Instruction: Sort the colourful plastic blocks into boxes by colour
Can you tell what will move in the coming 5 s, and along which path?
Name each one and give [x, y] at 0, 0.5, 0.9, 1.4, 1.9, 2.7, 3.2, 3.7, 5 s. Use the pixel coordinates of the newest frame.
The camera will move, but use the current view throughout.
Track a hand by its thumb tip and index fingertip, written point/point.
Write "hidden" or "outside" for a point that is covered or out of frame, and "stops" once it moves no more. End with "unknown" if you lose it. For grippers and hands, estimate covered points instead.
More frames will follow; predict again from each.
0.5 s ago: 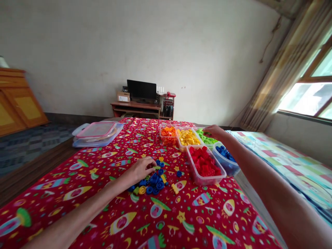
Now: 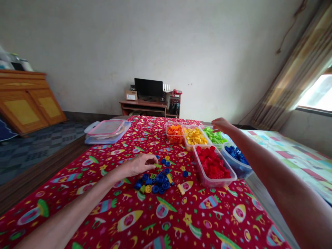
green plastic block: [158, 166] [155, 174] [155, 158] [170, 164] [173, 161] [169, 161] [209, 133] hidden hidden
green plastic block: [143, 189] [143, 189] [143, 189] [143, 189] [154, 177] [171, 161] [211, 135] hidden hidden
left hand: [157, 167]/[156, 166] [153, 178]/[158, 177] [155, 162]/[159, 160] [148, 173]/[148, 174] [142, 191]/[139, 195] [154, 151]/[156, 145] [152, 160]/[156, 157] [151, 160]/[156, 157] [166, 160]/[169, 150]
right hand: [206, 123]/[211, 123] [170, 149]/[167, 151] [165, 155]/[163, 161] [171, 155]/[169, 155] [175, 152]/[173, 154] [172, 152]/[169, 153] [211, 129]/[211, 128] unknown

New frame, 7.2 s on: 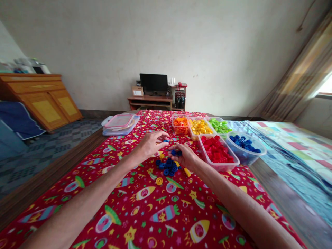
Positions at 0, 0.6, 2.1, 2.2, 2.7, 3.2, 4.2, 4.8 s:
blue plastic block: [167, 141] [182, 151] hidden hidden hidden hidden hidden hidden
blue plastic block: hidden hidden [162, 163] [163, 158] [169, 145] [185, 146] [178, 149] [252, 127]
left hand: [169, 144]/[170, 139] [156, 166]/[161, 164] [159, 166]/[163, 164] [161, 162]/[164, 160] [170, 148]/[170, 140] [169, 153]/[171, 151] [174, 149]/[172, 146] [171, 162]/[176, 159]

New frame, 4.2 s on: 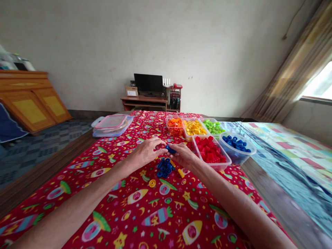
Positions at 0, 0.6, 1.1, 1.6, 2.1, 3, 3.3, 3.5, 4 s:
blue plastic block: [171, 150] [243, 128] hidden hidden hidden hidden hidden hidden hidden
blue plastic block: hidden [163, 161] [164, 159] [166, 144] [181, 146] hidden hidden hidden hidden
left hand: [167, 150]/[166, 147] [165, 164]/[170, 160] [163, 161]/[167, 158] [167, 148]/[168, 142] [164, 151]/[165, 151] [162, 172]/[163, 166] [164, 174]/[166, 163] [161, 176]/[164, 167] [162, 165]/[165, 163]
right hand: [169, 145]/[168, 147] [234, 129]/[235, 131] [233, 121]/[230, 127] [172, 144]/[165, 150] [177, 138]/[177, 139] unknown

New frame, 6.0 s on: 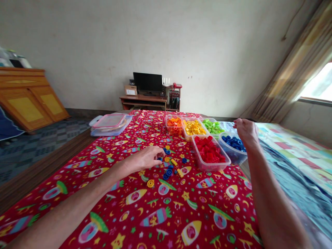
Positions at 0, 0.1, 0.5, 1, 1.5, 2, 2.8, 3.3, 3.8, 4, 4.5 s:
blue plastic block: [160, 157] [161, 152] [171, 153] [180, 150] [177, 153] [204, 132] hidden hidden hidden hidden hidden
blue plastic block: [168, 152] [168, 152] [167, 152] [167, 151] [176, 147] [205, 133] hidden hidden hidden hidden hidden
blue plastic block: hidden hidden hidden hidden hidden hidden [175, 142] [181, 151] stops
yellow plastic block: hidden hidden hidden hidden hidden hidden hidden hidden [154, 156] [158, 154] [165, 159]
left hand: [160, 162]/[163, 159] [163, 156]/[165, 152] [170, 152]/[171, 146] [164, 152]/[168, 151] [176, 147]/[177, 140] [168, 154]/[172, 154] [177, 146]/[176, 137] [178, 149]/[179, 144] [151, 157]/[153, 157] [158, 157]/[158, 157] [167, 164]/[170, 158]

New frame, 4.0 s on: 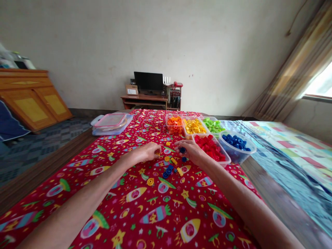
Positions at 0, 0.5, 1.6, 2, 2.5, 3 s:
yellow plastic block: [158, 153] [165, 158] [165, 157] [166, 157] [165, 156] [169, 144]
left hand: [158, 155]/[159, 156] [167, 163]/[170, 157] [166, 160]/[167, 158] [167, 160]/[168, 157] [166, 160]/[166, 157] [169, 146]/[171, 145]
right hand: [177, 144]/[176, 145] [177, 144]/[175, 146] [194, 140]/[189, 142] [237, 129]/[235, 132] [233, 122]/[230, 127] [178, 157]/[177, 158]

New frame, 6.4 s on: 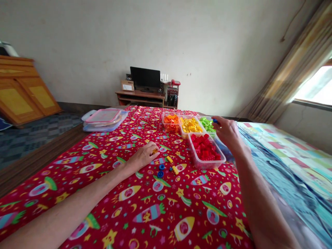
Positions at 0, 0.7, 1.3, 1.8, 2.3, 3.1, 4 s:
blue plastic block: [215, 121] [230, 124] hidden hidden hidden hidden hidden
blue plastic blocks: [161, 171] [161, 171] [161, 171] [162, 169] [162, 167] [174, 146] [227, 124]
right hand: [213, 124]/[209, 120] [225, 126]/[222, 124] [178, 146]/[176, 149] [162, 174]/[156, 176] [164, 169]/[157, 169] [174, 151]/[169, 146] [224, 126]/[220, 122]

